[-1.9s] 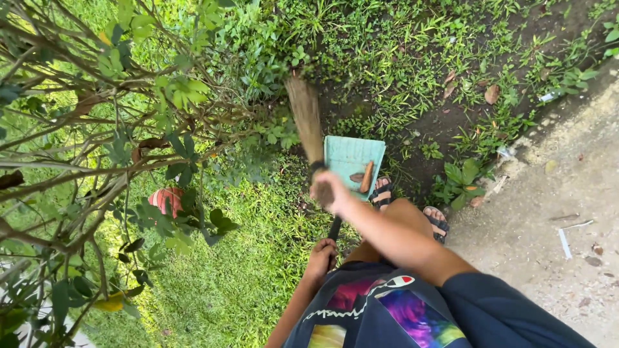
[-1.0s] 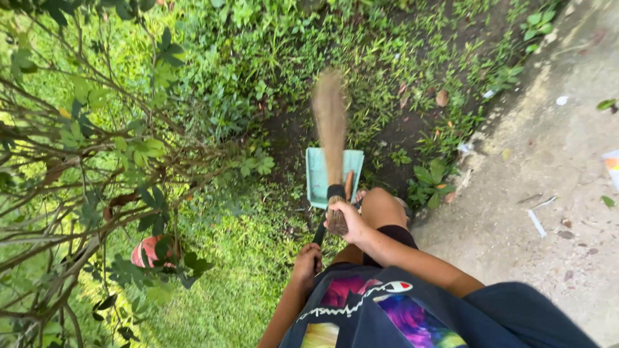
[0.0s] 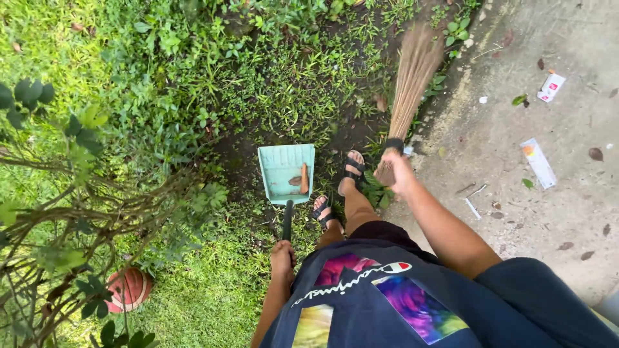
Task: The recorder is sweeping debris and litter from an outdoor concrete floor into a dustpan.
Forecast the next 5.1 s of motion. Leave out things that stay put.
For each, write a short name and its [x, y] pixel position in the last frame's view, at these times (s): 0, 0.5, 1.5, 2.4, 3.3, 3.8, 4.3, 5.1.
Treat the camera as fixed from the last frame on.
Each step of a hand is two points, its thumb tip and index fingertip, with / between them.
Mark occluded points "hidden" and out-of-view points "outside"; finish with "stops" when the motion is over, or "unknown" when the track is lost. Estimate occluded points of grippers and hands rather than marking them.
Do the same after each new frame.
stick broom: [407, 102] [362, 91] [435, 129] [403, 262] [437, 168] [442, 277] [495, 176] [506, 217]
teal dustpan with black handle: [287, 175] [304, 162] [359, 90] [505, 63] [478, 76] [483, 94] [495, 130] [543, 174]
orange stick-shaped scrap: [304, 178] [324, 166] [377, 102] [496, 87] [464, 98] [469, 115] [484, 151] [528, 190]
left hand: [290, 246]/[289, 244] [303, 237]/[301, 233] [328, 167]/[328, 163] [407, 49]/[412, 44] [403, 40]/[408, 35] [417, 61]/[420, 58] [439, 113]/[440, 110] [486, 150]/[487, 147]
right hand: [386, 151]/[384, 155] [373, 127]/[369, 130] [451, 151]/[438, 158] [383, 230]/[378, 228] [415, 153]/[404, 145] [420, 244]/[410, 241] [446, 195]/[432, 186] [457, 228]/[447, 222]

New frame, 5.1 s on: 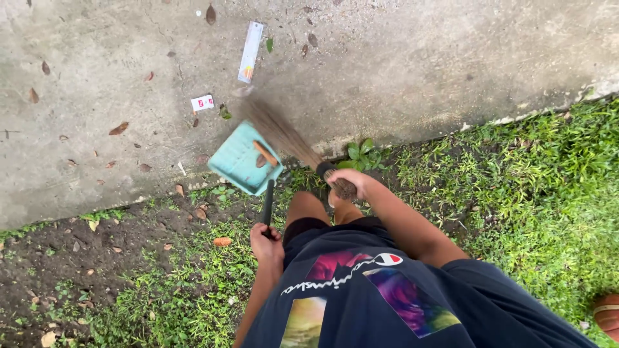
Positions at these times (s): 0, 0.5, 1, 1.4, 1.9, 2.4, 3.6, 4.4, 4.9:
stick broom: [295, 145] [458, 79] [341, 49] outside outside [293, 3] outside outside outside
teal dustpan with black handle: [248, 160] [246, 140] [243, 102] [242, 68] [231, 56] [219, 42] outside outside outside
orange stick-shaped scrap: [265, 153] [263, 131] [262, 95] [263, 66] [253, 55] [243, 40] outside outside outside
left hand: [263, 226]/[262, 226] [254, 201]/[254, 202] [249, 163]/[249, 165] [240, 140]/[239, 140] [233, 128]/[232, 127] [225, 112]/[224, 115] [255, 13]/[256, 14] outside outside
right hand: [331, 181]/[333, 183] [425, 120]/[424, 125] [376, 106]/[371, 113] [362, 47]/[364, 49] [357, 46]/[353, 56] [307, 53]/[307, 62] outside outside outside

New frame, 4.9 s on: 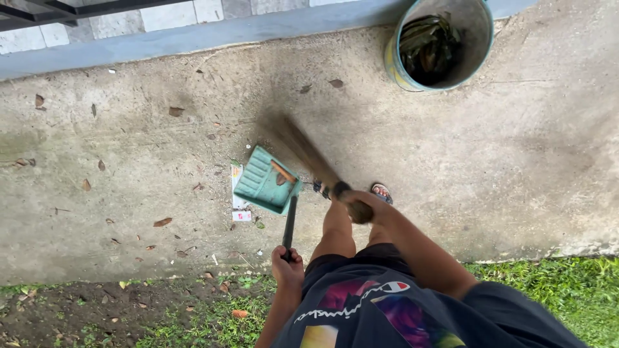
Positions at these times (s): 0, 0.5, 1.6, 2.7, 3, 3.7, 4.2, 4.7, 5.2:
stick broom: [311, 160] [316, 126] [315, 92] [235, 63] [128, 96] [135, 120] [200, 130] [183, 175] [231, 178]
teal dustpan with black handle: [268, 182] [245, 183] [247, 163] [188, 167] [162, 175] [167, 209] [241, 221] [252, 162] [195, 144]
orange stick-shaped scrap: [282, 172] [262, 174] [260, 148] [192, 148] [165, 155] [157, 190] [228, 206] [239, 148] [188, 126]
left hand: [282, 248]/[282, 250] [260, 248]/[262, 249] [283, 224]/[284, 222] [243, 205]/[243, 201] [224, 204]/[222, 203] [228, 155]/[227, 157] [273, 148]/[273, 151] [287, 111]/[286, 112] [250, 84]/[250, 81]
right hand: [347, 197]/[345, 200] [325, 166]/[328, 169] [345, 127]/[343, 135] [224, 65]/[228, 73] [165, 90]/[174, 99] [171, 89]/[180, 87] [191, 104]/[193, 100] [183, 136]/[199, 133] [219, 153]/[219, 150]

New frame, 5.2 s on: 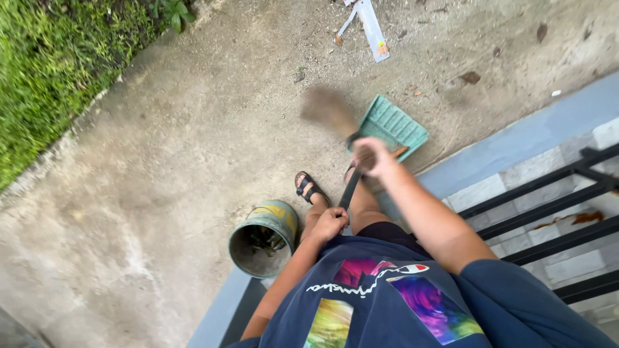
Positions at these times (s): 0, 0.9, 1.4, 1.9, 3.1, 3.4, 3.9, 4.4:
stick broom: [338, 120] [320, 50] [244, 47] outside [292, 86] [264, 99] outside outside
teal dustpan with black handle: [389, 133] [352, 83] [308, 61] [302, 60] [358, 107] [348, 101] [310, 45] [232, 8]
orange stick-shaped scrap: [399, 152] [346, 107] [315, 81] [311, 79] [365, 127] [356, 120] [321, 60] [243, 28]
left hand: [347, 220]/[348, 223] [314, 174]/[314, 177] [280, 154]/[280, 158] [272, 160]/[273, 161] [336, 203]/[337, 206] [329, 197]/[329, 199] [277, 140]/[278, 140] [209, 113]/[211, 113]
right hand: [358, 142]/[358, 146] [341, 80]/[341, 84] [262, 94]/[262, 104] [336, 16]/[337, 25] [308, 140]/[307, 148] [289, 125]/[296, 133] [284, 55]/[281, 64] outside

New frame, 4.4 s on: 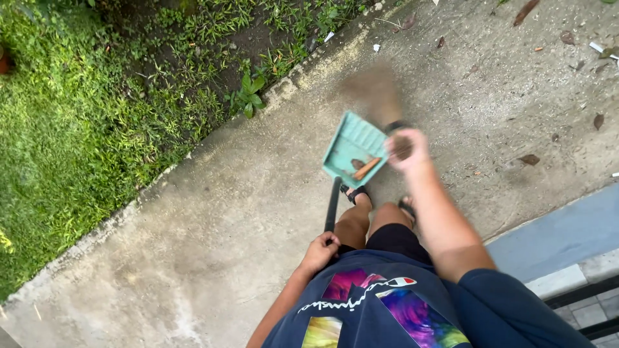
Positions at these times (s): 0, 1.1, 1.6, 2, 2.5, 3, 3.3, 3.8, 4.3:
stick broom: [383, 106] outside outside [515, 86] [475, 110] [405, 205] [453, 188] [430, 266] [527, 184]
teal dustpan with black handle: [356, 152] [395, 50] [458, 10] [500, 4] [511, 9] [505, 63] [519, 103] [544, 145] [598, 139]
orange stick-shaped scrap: [366, 168] [406, 66] [465, 31] [492, 29] [489, 37] [483, 86] [496, 122] [526, 163] [573, 156]
left hand: [337, 245]/[338, 244] [358, 130]/[361, 130] [391, 63]/[398, 68] outside/[410, 4] outside [454, 4]/[454, 9] [479, 40]/[476, 44] [514, 95]/[510, 99] [549, 97]/[544, 100]
right hand: [400, 131]/[397, 135] [474, 22]/[468, 28] [543, 24]/[523, 36] [462, 102]/[450, 101] [451, 83]/[442, 79] [386, 169]/[376, 164] [430, 161]/[420, 156] [417, 233]/[400, 228] [482, 191]/[470, 178]

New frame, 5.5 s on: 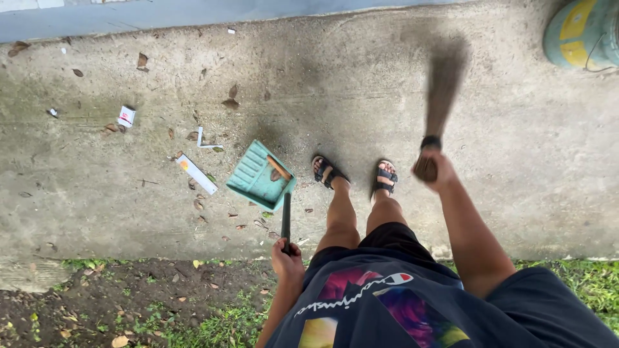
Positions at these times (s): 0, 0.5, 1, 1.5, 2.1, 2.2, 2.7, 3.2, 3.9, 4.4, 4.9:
stick broom: [439, 106] [283, 136] [384, 53] [225, 102] [210, 92] [191, 100] [250, 56] [101, 75] [173, 77] [193, 95] [244, 106]
teal dustpan with black handle: [262, 177] [258, 173] [235, 157] [221, 152] [215, 157] [210, 156] [170, 162] [141, 163] [181, 186] [255, 203] [274, 207]
orange stick-shaped scrap: [279, 168] [275, 163] [252, 146] [232, 135] [221, 138] [216, 135] [174, 142] [142, 143] [173, 166] [243, 189] [260, 196]
left hand: [280, 242]/[284, 240] [276, 239]/[280, 237] [266, 229]/[270, 226] [275, 206]/[278, 202] [276, 192]/[279, 189] [272, 191]/[274, 187] [229, 189]/[231, 184] [204, 185]/[205, 182] [253, 146]/[251, 144] [305, 155]/[303, 150] [326, 151]/[323, 149]
right hand: [423, 152]/[423, 155] [319, 169]/[319, 174] [367, 81]/[366, 88] [286, 120]/[290, 126] [258, 93]/[264, 104] [255, 98]/[259, 108] [239, 40]/[242, 51] [148, 83]/[161, 88] [200, 62]/[217, 70] [188, 61]/[185, 54] [257, 58]/[267, 56]

